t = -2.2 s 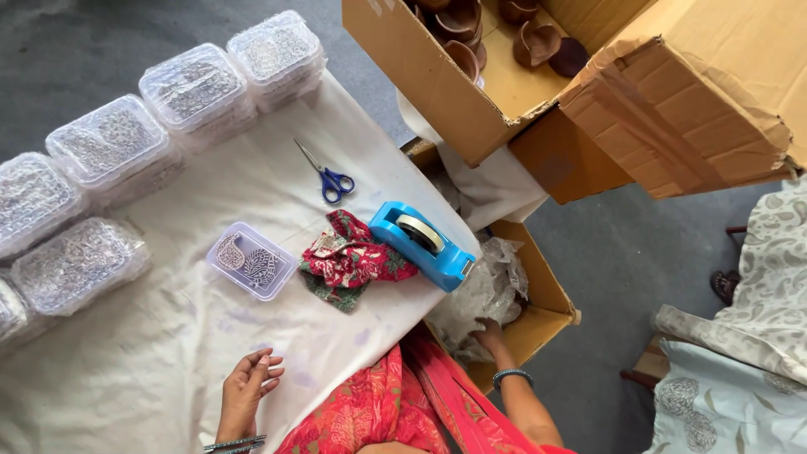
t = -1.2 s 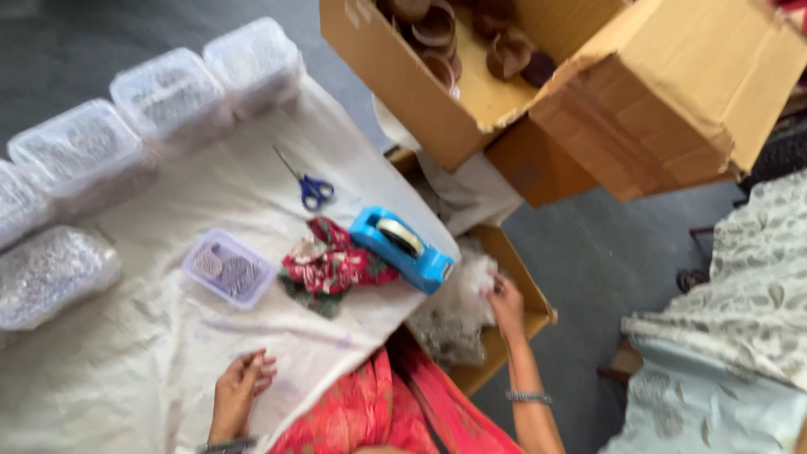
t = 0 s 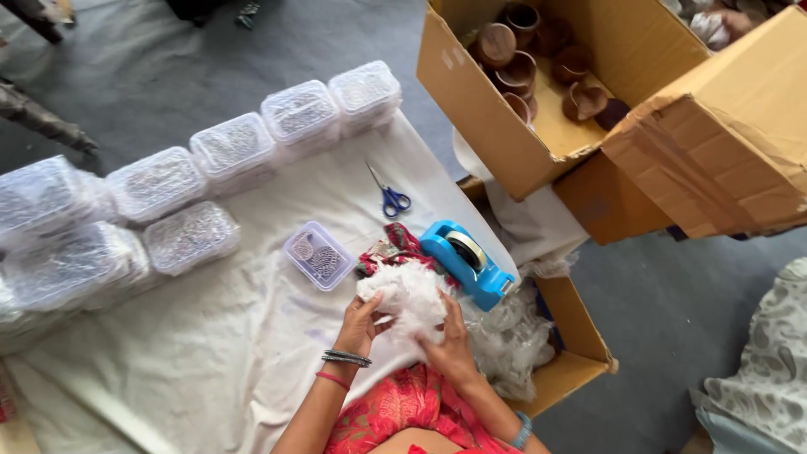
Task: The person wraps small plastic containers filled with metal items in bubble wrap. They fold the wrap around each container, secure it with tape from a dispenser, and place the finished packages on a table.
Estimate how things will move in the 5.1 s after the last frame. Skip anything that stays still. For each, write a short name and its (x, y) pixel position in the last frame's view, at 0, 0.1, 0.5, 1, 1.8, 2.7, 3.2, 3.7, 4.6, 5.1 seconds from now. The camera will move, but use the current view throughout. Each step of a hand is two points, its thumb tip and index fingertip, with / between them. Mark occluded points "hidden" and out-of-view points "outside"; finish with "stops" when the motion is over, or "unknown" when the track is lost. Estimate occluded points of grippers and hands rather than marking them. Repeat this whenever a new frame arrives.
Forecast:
clear bubble wrap sheet: (398, 293) (385, 302) (368, 308) (360, 304) (337, 308) (305, 280) (292, 283) (297, 281) (295, 293) (302, 311)
crumpled whitish plastic wrap: (416, 298) (408, 309) (411, 287) (376, 262) (392, 263) (425, 308) (390, 319) (378, 347) (514, 332) hidden
left hand: (379, 295)/(383, 286) (355, 289)/(359, 280) (328, 286)/(330, 280) (330, 277)/(324, 267) (306, 318)/(312, 310) (327, 321)/(327, 321) (284, 326)/(293, 324) (309, 315)/(319, 309) (289, 329)/(277, 321) (275, 330)/(283, 310)
right hand: (414, 344)/(439, 294) (430, 322)/(426, 284) (439, 275)/(435, 266) (363, 278)/(366, 252) (405, 255)/(411, 252) (343, 313)/(324, 292) (401, 326)/(387, 302) (363, 365)/(350, 327) (521, 329)/(531, 322) (363, 296)/(366, 265)

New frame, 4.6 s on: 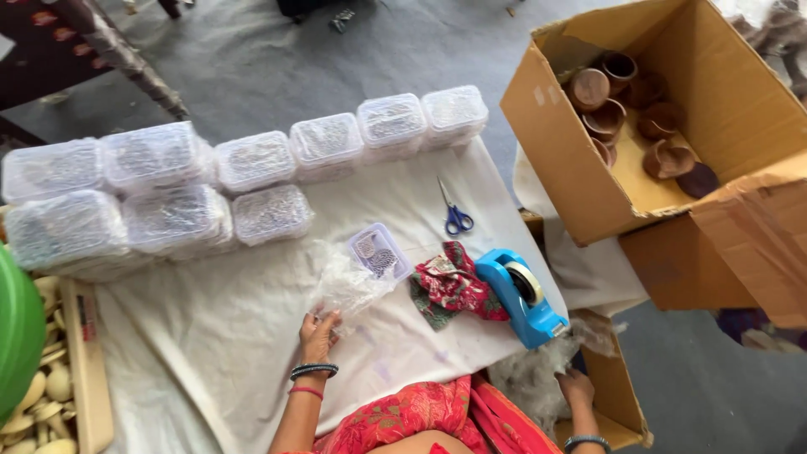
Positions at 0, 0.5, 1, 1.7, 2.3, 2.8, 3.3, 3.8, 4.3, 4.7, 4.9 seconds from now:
clear bubble wrap sheet: (347, 280) (356, 298) (365, 294) (364, 266) (374, 273) (372, 285) (389, 315) (382, 289) (370, 263) (379, 275) (380, 274)
left hand: (335, 312)/(324, 303) (329, 310)/(340, 294) (312, 299)/(325, 288) (344, 283)/(348, 276) (316, 293)/(320, 284) (357, 294)/(316, 250) (380, 279)/(383, 274) (386, 289)/(390, 246) (354, 254)/(352, 250) (346, 253)/(342, 245) (333, 252)/(332, 242)
right hand: (554, 367)/(565, 363) (417, 297)/(424, 269) (392, 266)/(391, 262) (403, 257)/(405, 248) (431, 248)/(432, 247) (410, 255)/(407, 250) (412, 252)/(409, 250) (395, 272)/(387, 268) (389, 277)/(402, 255) (409, 268)/(404, 263) (413, 266)/(415, 254)

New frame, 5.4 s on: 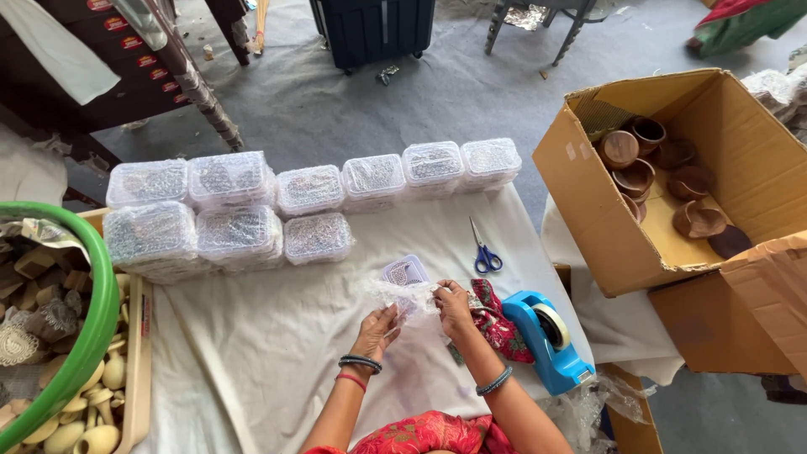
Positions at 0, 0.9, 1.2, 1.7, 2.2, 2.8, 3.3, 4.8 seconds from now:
clear bubble wrap sheet: (409, 303) (403, 294) (396, 302) (387, 301) (387, 301) (416, 291) (410, 285) (402, 296)
left hand: (393, 307)/(396, 308) (382, 301)/(384, 300) (354, 307)/(356, 297) (369, 298)/(378, 299) (375, 293)/(384, 293) (382, 296)/(374, 300) (377, 276)/(374, 282) (397, 290)/(380, 263)
right hand: (433, 288)/(438, 283) (406, 313)/(408, 310) (429, 320)/(437, 317) (412, 304)/(409, 274) (396, 310)/(400, 274) (450, 257)/(449, 254) (433, 267)/(435, 265) (399, 328)/(433, 284)

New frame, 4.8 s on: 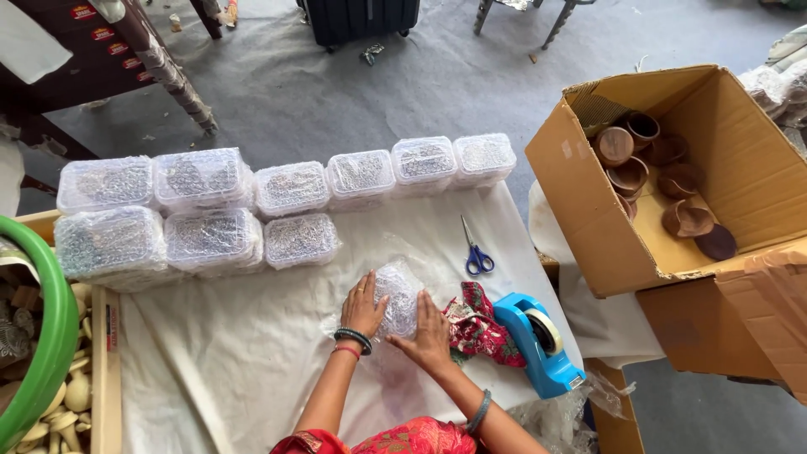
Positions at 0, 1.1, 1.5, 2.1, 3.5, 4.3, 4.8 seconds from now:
small clear plastic container with patterned pieces: (396, 300) (396, 301) (391, 303) (390, 316) (386, 311) (384, 300) (387, 301)
clear bubble wrap sheet: (392, 304) (395, 310) (387, 318) (389, 327) (383, 287) (383, 280) (385, 279)
left hand: (387, 297)/(369, 268) (402, 318)/(401, 275) (366, 319)/(392, 276) (374, 335)/(372, 284) (342, 310)/(335, 294) (396, 340)/(396, 313) (373, 323)/(365, 301)
right hand: (390, 338)/(424, 292) (382, 322)/(407, 285) (382, 339)/(411, 286) (400, 341)/(420, 287) (410, 295)/(417, 294) (394, 322)/(391, 301) (392, 312)/(396, 286)

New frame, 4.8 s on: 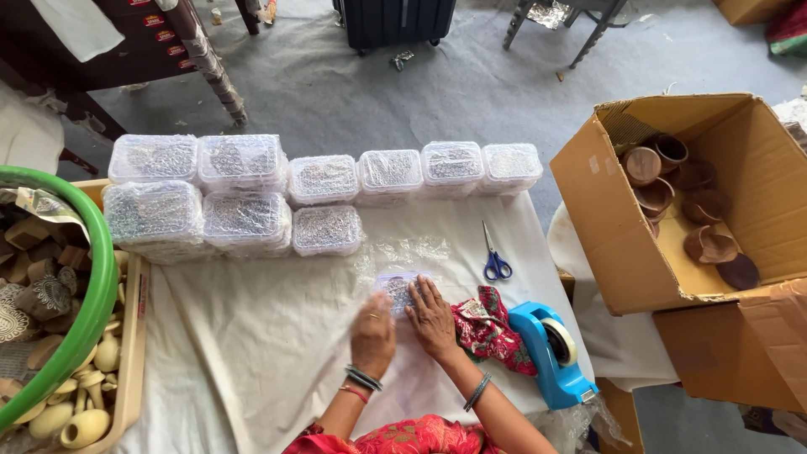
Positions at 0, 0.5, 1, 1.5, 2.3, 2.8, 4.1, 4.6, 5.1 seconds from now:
clear bubble wrap sheet: (402, 275) (395, 279) (389, 276) (385, 297) (397, 295) stops
left hand: (386, 317)/(381, 294) (411, 334)/(412, 301) (412, 339)/(411, 302) (409, 343)/(406, 302) (412, 316)/(427, 290) (347, 330)/(352, 319) (391, 315)/(403, 295) (393, 315)/(399, 302) (394, 317)/(399, 301)
right hand: (406, 307)/(412, 283) (414, 263)/(413, 256) (402, 254)/(401, 243) (403, 296)/(394, 288) (403, 309)/(405, 295) (398, 310)/(394, 292) (462, 279)/(455, 285) (447, 296)/(449, 298) (411, 291)/(411, 268)

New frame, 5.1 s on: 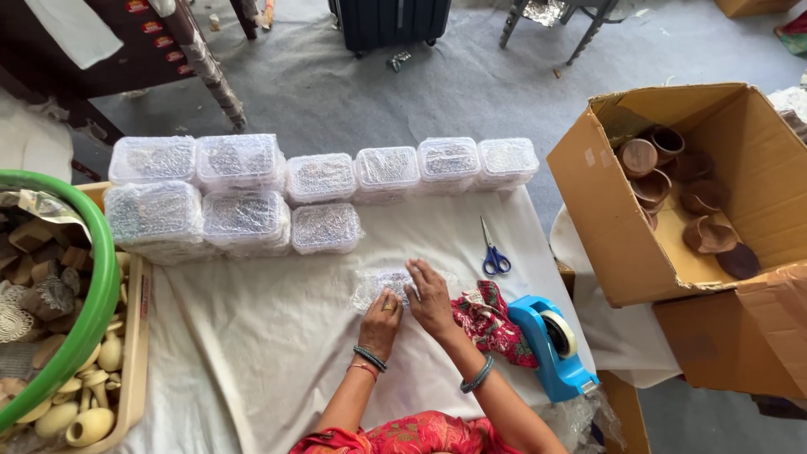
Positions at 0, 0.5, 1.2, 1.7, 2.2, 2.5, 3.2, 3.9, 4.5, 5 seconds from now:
left hand: (393, 313)/(399, 297) (407, 331)/(408, 304) (422, 314)/(407, 280) (392, 312)/(401, 289) (394, 313)/(385, 287) (343, 303)/(316, 277) (385, 308)/(398, 283) (395, 305)/(398, 273) (385, 313)/(390, 286) (392, 319)/(383, 287)
right hand: (410, 287)/(410, 264) (413, 281)/(413, 274) (416, 284)/(415, 277) (410, 301)/(405, 280) (400, 309)/(404, 282) (400, 309)/(399, 285) (423, 317)/(424, 294) (410, 311)/(406, 281) (421, 321)/(420, 293) (430, 310)/(421, 289)

